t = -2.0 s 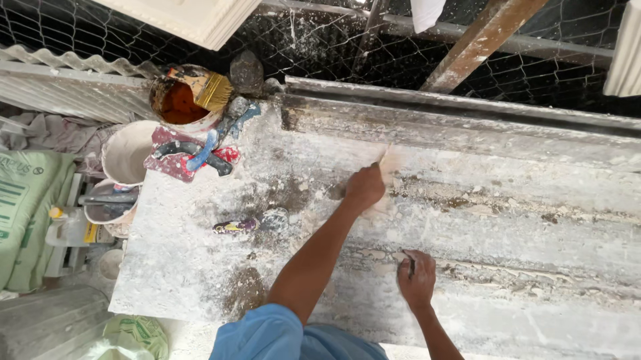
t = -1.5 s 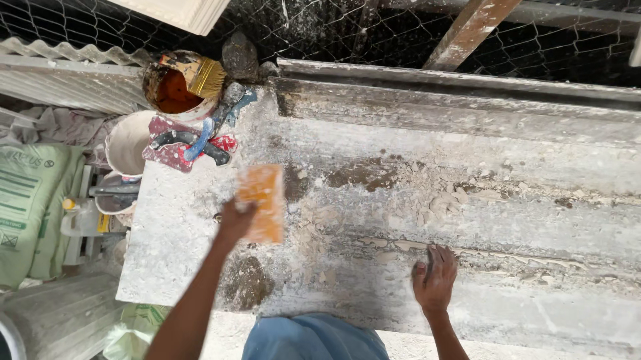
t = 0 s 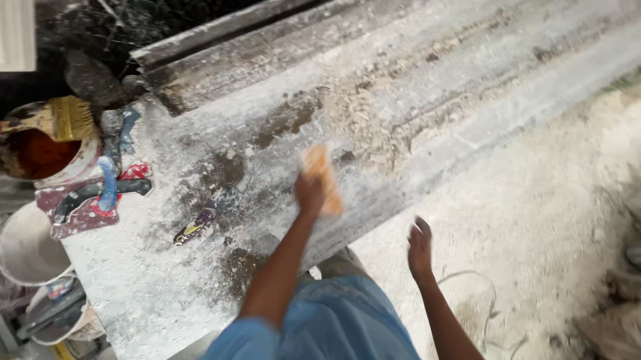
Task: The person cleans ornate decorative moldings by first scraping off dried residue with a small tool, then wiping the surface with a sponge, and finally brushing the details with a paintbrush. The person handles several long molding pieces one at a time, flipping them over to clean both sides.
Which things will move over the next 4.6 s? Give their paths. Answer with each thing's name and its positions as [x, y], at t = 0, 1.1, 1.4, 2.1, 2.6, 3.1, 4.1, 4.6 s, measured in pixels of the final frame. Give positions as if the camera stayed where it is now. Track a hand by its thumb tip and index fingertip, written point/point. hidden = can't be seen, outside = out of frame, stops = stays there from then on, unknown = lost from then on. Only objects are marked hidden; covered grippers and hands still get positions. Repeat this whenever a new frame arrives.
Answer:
orange plastic scraper: [322, 178] [423, 134] [306, 198] [262, 192] [340, 116] [384, 67] [398, 52] [463, 59]
small dark scraping tool: [416, 227] [470, 155] [447, 128] hidden hidden [459, 106] hidden hidden
left hand: [319, 174]/[310, 164] [410, 155]/[411, 144] [307, 184]/[306, 191] [268, 176]/[264, 182] [328, 110]/[321, 110] [375, 57]/[367, 53] [396, 43]/[386, 49] [457, 53]/[439, 46]
right hand: [413, 228]/[418, 217] [465, 151]/[461, 145] [443, 133]/[445, 118] [447, 133]/[451, 117] [454, 109]/[456, 93] [456, 110]/[459, 94] [497, 79]/[493, 64] [504, 73]/[500, 58]

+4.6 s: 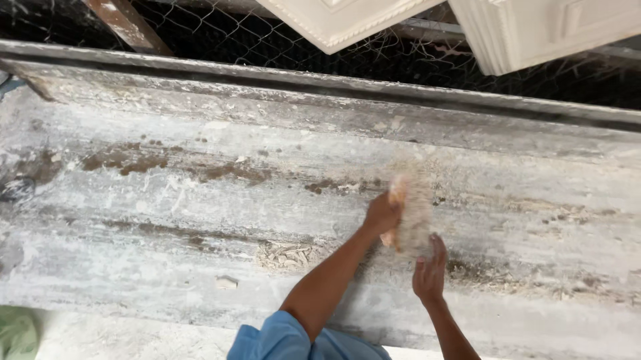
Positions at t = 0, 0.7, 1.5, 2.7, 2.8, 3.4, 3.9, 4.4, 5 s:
orange plastic scraper: [399, 210] [335, 251] [309, 264] [372, 241] [306, 233] [419, 203] [487, 190] [368, 177] [474, 200]
left hand: [394, 201]/[385, 182] [328, 249]/[328, 232] [311, 256]/[309, 255] [372, 234]/[362, 218] [303, 229]/[297, 227] [415, 198]/[413, 196] [493, 187]/[487, 178] [392, 170]/[373, 165] [474, 192]/[465, 193]
right hand: [422, 256]/[433, 237] [395, 292]/[414, 277] outside/[460, 349] [544, 319]/[561, 303] [544, 313]/[562, 299] [554, 281]/[567, 266] [547, 284]/[562, 269] [576, 292]/[589, 280] [609, 296]/[618, 276]

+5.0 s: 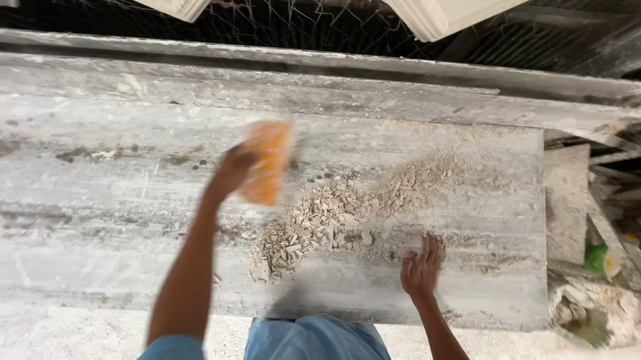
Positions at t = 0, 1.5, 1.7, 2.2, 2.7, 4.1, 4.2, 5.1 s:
orange plastic scraper: [265, 162] [366, 255] [258, 285] [456, 294] [366, 297] [466, 225] [486, 216] [433, 169]
left hand: [256, 153]/[261, 155] [351, 261]/[370, 248] [277, 282]/[286, 283] [471, 294]/[466, 295] [354, 318]/[375, 311] [470, 205]/[456, 198] [487, 208]/[471, 191] [433, 159]/[427, 137]
right hand: [407, 251]/[424, 231] [452, 303]/[482, 294] [460, 341]/[478, 335] [475, 340]/[479, 328] [523, 331]/[524, 320] [515, 262]/[527, 247] [520, 265]/[531, 250] [507, 269]/[523, 258]

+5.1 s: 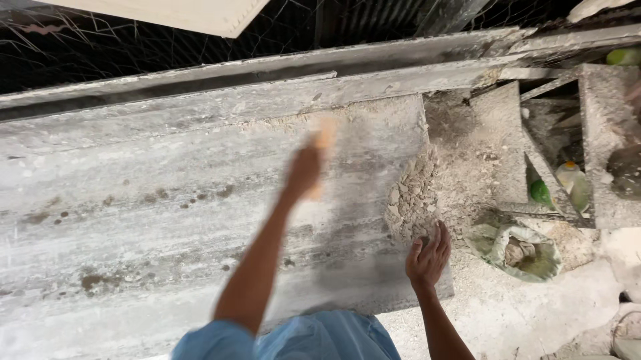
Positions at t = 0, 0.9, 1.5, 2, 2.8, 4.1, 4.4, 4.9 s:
orange plastic scraper: [322, 157] [327, 146] [339, 193] [344, 199] [423, 255] outside outside outside
left hand: [317, 147]/[308, 124] [349, 142]/[329, 128] [339, 174]/[336, 177] [336, 193]/[334, 188] [435, 234]/[431, 211] outside outside outside
right hand: [419, 239]/[436, 223] [409, 244]/[429, 229] [406, 247]/[426, 231] [420, 245]/[438, 228] [467, 261]/[490, 257] outside outside outside

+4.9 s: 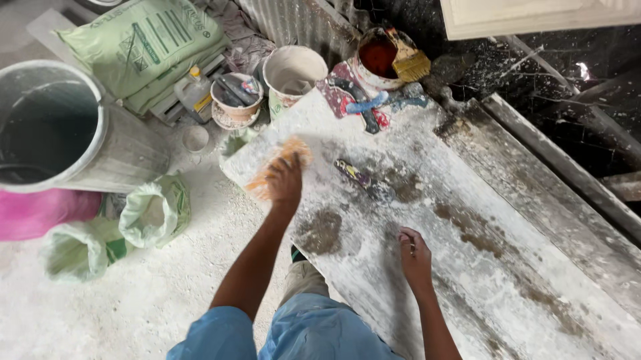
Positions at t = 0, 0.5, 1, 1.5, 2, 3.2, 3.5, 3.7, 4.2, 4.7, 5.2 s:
orange plastic scraper: [277, 168] [278, 148] [256, 155] [257, 144] [287, 123] [341, 126] stops
purple-handled putty knife: [362, 180] [362, 180] [362, 180] [362, 180] [362, 180] [372, 183] [358, 167] [395, 156] [385, 126] [376, 125] [376, 125]
long brown molding mold: [546, 208] [546, 208] [546, 208] [546, 208] [546, 208] [546, 208] [546, 208] [546, 208] [546, 208] [638, 287] [628, 349]
small dark scraping tool: [412, 246] [399, 231] [410, 243] [408, 240] [415, 247] [421, 279] [417, 277] [415, 278] [410, 279] [412, 275] hidden
left hand: [292, 168]/[292, 149] [287, 153]/[282, 137] [264, 175]/[271, 152] [272, 146]/[265, 134] [277, 131]/[268, 111] [348, 194]/[349, 180] [337, 187]/[344, 174] [377, 174]/[384, 163] [365, 136]/[369, 124] [491, 169]/[514, 154] [440, 214]/[441, 212]
right hand: [404, 238]/[403, 231] [392, 222]/[391, 218] [403, 235]/[400, 230] [403, 233]/[401, 227] [408, 238]/[406, 233] [416, 277]/[429, 267] [412, 274]/[425, 266] [413, 273]/[426, 266] [409, 275]/[421, 268] [411, 272]/[423, 264] [448, 296]/[449, 290]

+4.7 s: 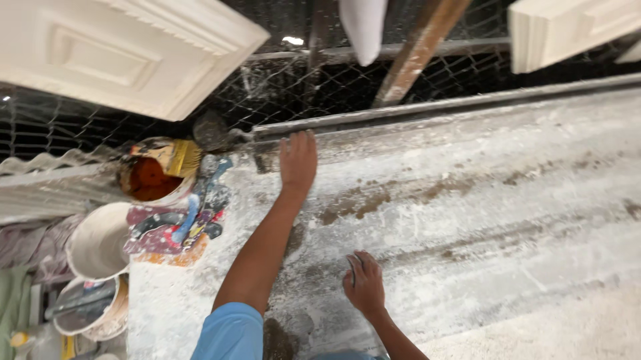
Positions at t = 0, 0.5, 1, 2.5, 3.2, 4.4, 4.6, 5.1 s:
long brown molding mold: [451, 130] [486, 166] [494, 238] [485, 286] [475, 286] [448, 289] [447, 292] [471, 292]
small dark scraping tool: [353, 272] hidden hidden hidden hidden hidden hidden [404, 239]
left hand: [310, 151]/[309, 128] [320, 213]/[319, 211] [354, 328]/[351, 326] outside/[307, 359] outside/[330, 354] [279, 325]/[260, 335] [280, 311]/[257, 303] [330, 182]/[317, 162]
right hand: [350, 271]/[351, 256] [385, 256]/[382, 251] [525, 235]/[509, 235] [495, 298]/[493, 309] [499, 303]/[503, 312] [475, 293]/[507, 304] [429, 277]/[446, 263] [390, 236]/[393, 244]

